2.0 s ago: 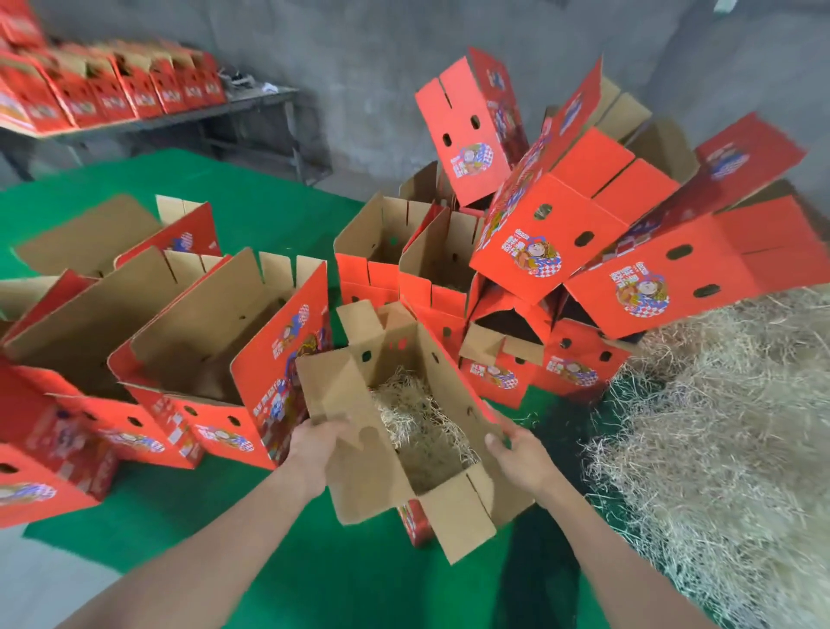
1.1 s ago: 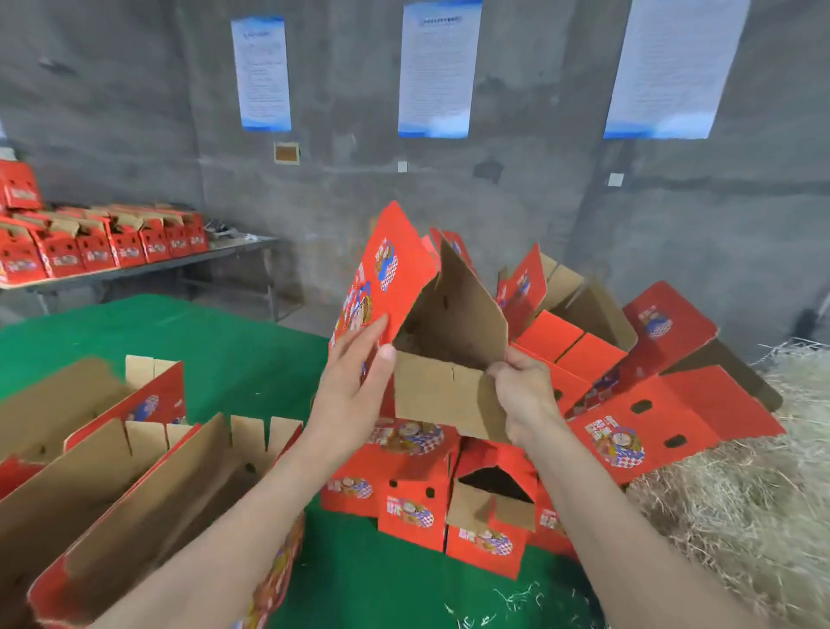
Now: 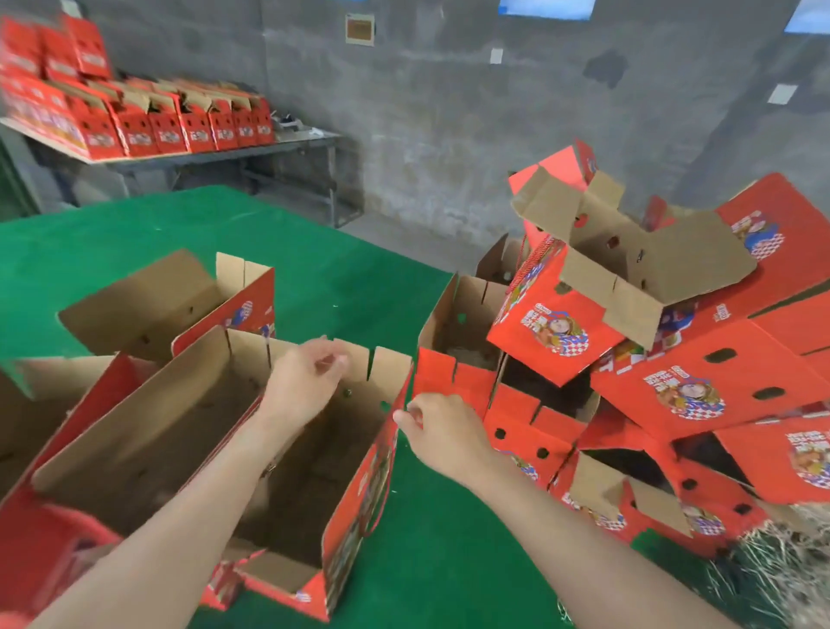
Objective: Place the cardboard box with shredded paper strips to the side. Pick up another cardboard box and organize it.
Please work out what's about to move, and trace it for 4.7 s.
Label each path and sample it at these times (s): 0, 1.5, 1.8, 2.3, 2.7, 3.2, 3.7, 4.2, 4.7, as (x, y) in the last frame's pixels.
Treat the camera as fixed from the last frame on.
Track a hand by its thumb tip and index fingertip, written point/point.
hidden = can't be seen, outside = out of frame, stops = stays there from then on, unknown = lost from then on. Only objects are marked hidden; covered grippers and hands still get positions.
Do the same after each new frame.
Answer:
red cardboard fruit box: (324, 473) outside outside outside outside outside hidden hidden hidden
left hand: (343, 356)/(342, 347) outside outside outside outside outside outside outside outside
right hand: (396, 406)/(417, 427) (663, 604)/(648, 561) outside outside outside outside outside outside outside

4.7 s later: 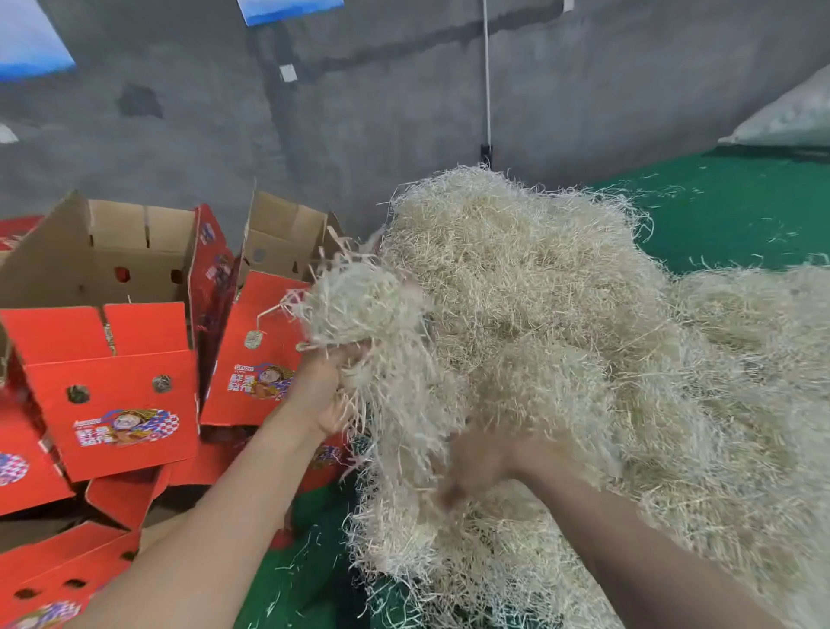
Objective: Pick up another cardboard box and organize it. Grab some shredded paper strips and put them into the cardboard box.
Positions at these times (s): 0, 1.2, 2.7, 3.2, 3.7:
bunch of shredded paper strips: (383, 357) (388, 352) (381, 356) (352, 330) (306, 315)
left hand: (359, 350)/(363, 346) (364, 331)/(386, 342) (356, 336)/(380, 344) (334, 315)/(353, 329) (285, 314)/(306, 316)
right hand: (443, 503)/(450, 485) (465, 452)/(478, 456) (511, 406)/(509, 417) (433, 419)/(418, 386) (484, 413)/(456, 357)

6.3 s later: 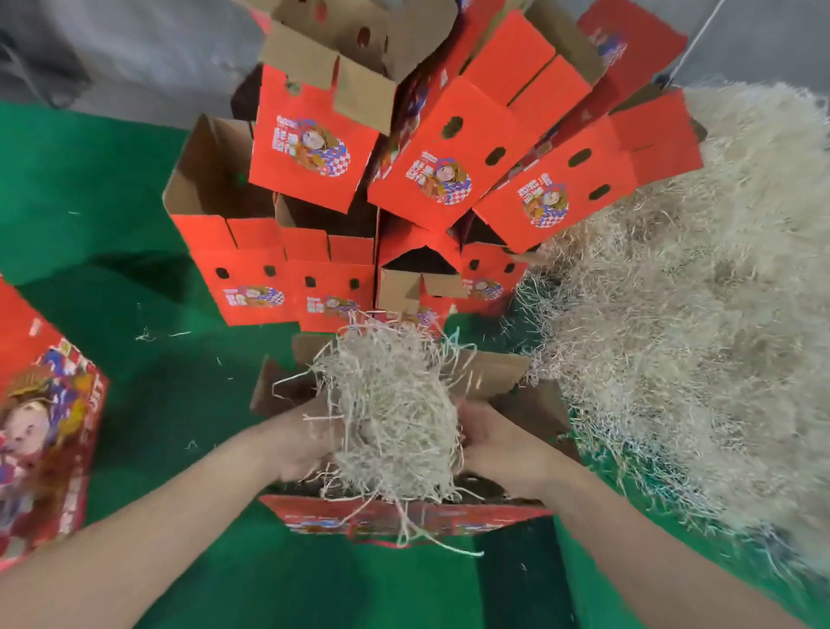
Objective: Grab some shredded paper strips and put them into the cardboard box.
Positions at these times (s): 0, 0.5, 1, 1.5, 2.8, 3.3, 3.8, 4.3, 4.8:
bunch of shredded paper strips: (389, 412) (390, 417) (410, 429) (422, 437) (424, 449) (429, 434) (407, 439) (401, 442) (408, 465)
left hand: (333, 430)/(350, 430) (316, 433)/(323, 396) (365, 465)/(321, 414) (347, 433)/(345, 409) (333, 429)/(316, 425) (406, 443)/(399, 419) (333, 447)/(335, 416) (319, 420)/(314, 395) (364, 449)/(352, 465)
right hand: (422, 473)/(399, 417) (517, 403)/(502, 405) (483, 408)/(493, 416) (501, 414)/(501, 410) (492, 432)/(499, 438) (446, 431)/(436, 420) (507, 432)/(509, 420) (500, 425)/(507, 429) (440, 443)/(445, 449)

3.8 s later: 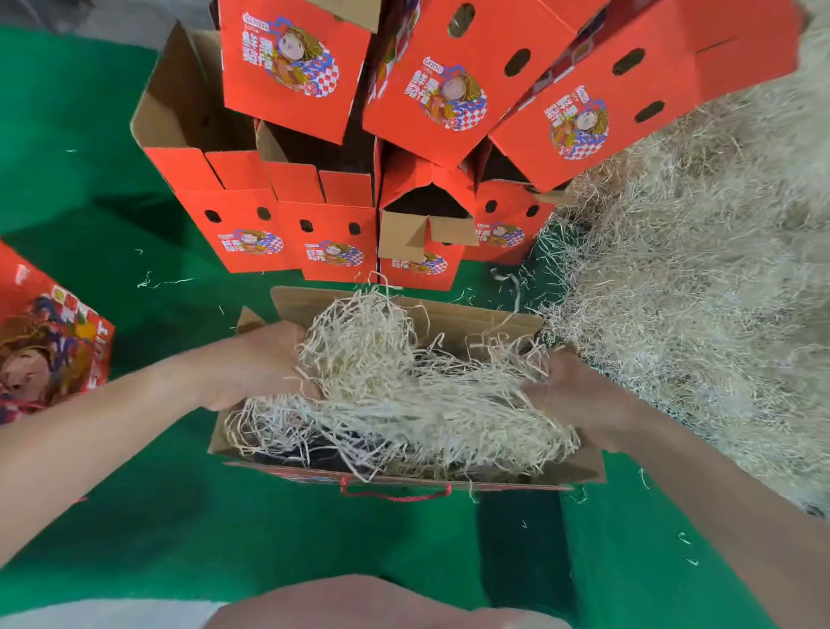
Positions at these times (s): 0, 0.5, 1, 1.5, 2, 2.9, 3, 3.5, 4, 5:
bunch of shredded paper strips: (402, 396) (394, 398) (405, 411) (396, 403) (395, 400) (395, 402) (393, 403) (392, 405) (399, 407) (392, 414)
left hand: (320, 402)/(325, 369) (306, 374)/(303, 346) (361, 401)/(348, 416) (361, 411)/(352, 420) (358, 421)/(373, 427) (360, 477)/(396, 453) (349, 477)/(379, 458) (361, 438)/(374, 436) (347, 411)/(352, 416) unknown
right hand: (513, 393)/(518, 378) (507, 384)/(514, 389) (442, 397)/(447, 403) (432, 443)/(411, 434) (462, 441)/(430, 432) (441, 461)/(428, 459) (427, 462)/(416, 451) (446, 439)/(423, 425) (444, 443)/(436, 418) unknown

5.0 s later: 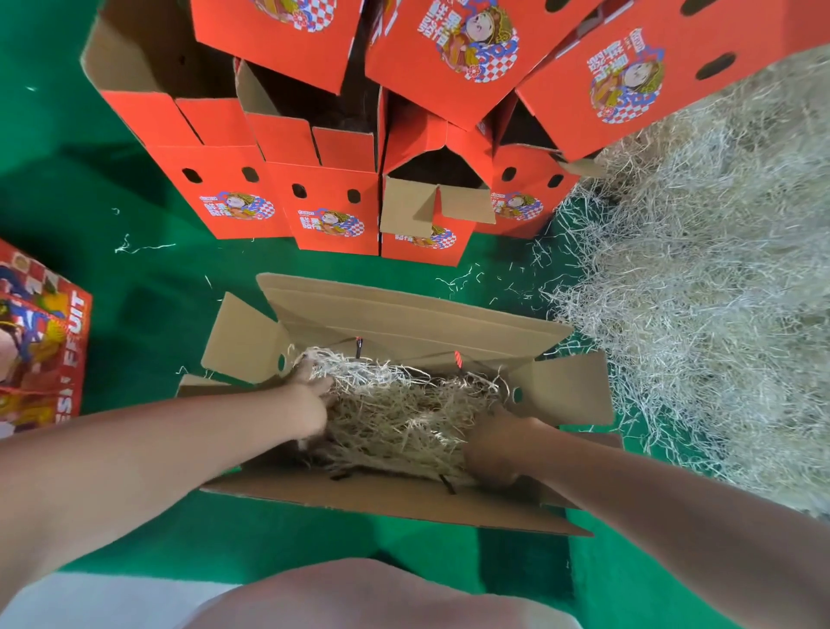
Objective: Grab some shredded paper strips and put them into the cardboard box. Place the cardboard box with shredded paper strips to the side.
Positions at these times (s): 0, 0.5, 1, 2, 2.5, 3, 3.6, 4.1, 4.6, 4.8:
red cardboard fruit box: (399, 409) (399, 409) (399, 409) (399, 409) (305, 366) (258, 389) outside outside outside outside
bunch of shredded paper strips: (392, 423) (388, 425) (389, 422) outside stops

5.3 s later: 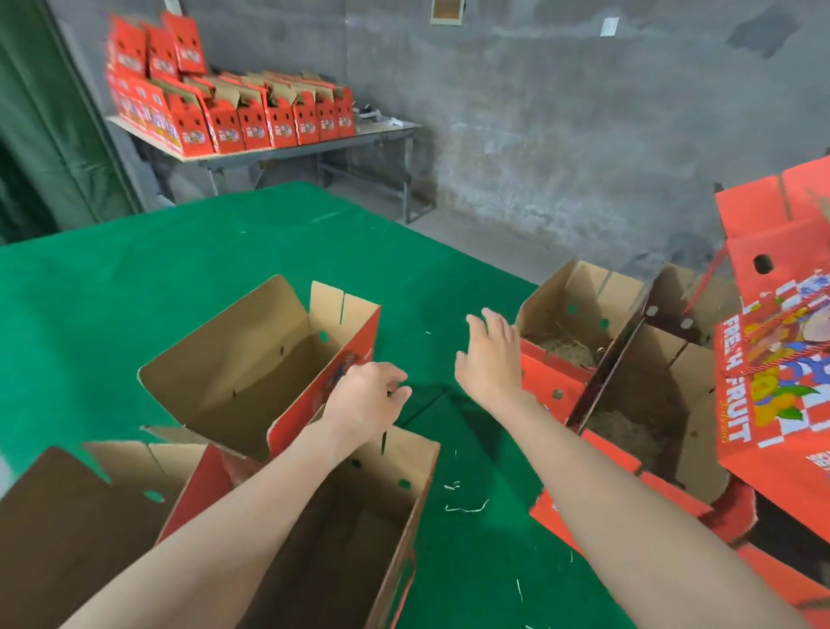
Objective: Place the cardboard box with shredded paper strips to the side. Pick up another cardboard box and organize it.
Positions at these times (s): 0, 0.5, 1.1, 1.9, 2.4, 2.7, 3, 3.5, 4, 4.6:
red cardboard fruit box: (266, 370) (235, 360) (422, 230) hidden hidden hidden hidden hidden hidden hidden
left hand: (404, 383)/(402, 369) (262, 380)/(266, 396) (574, 273)/(551, 260) unknown
right hand: (461, 356)/(472, 317) (296, 363)/(323, 367) (562, 246)/(580, 229) unknown

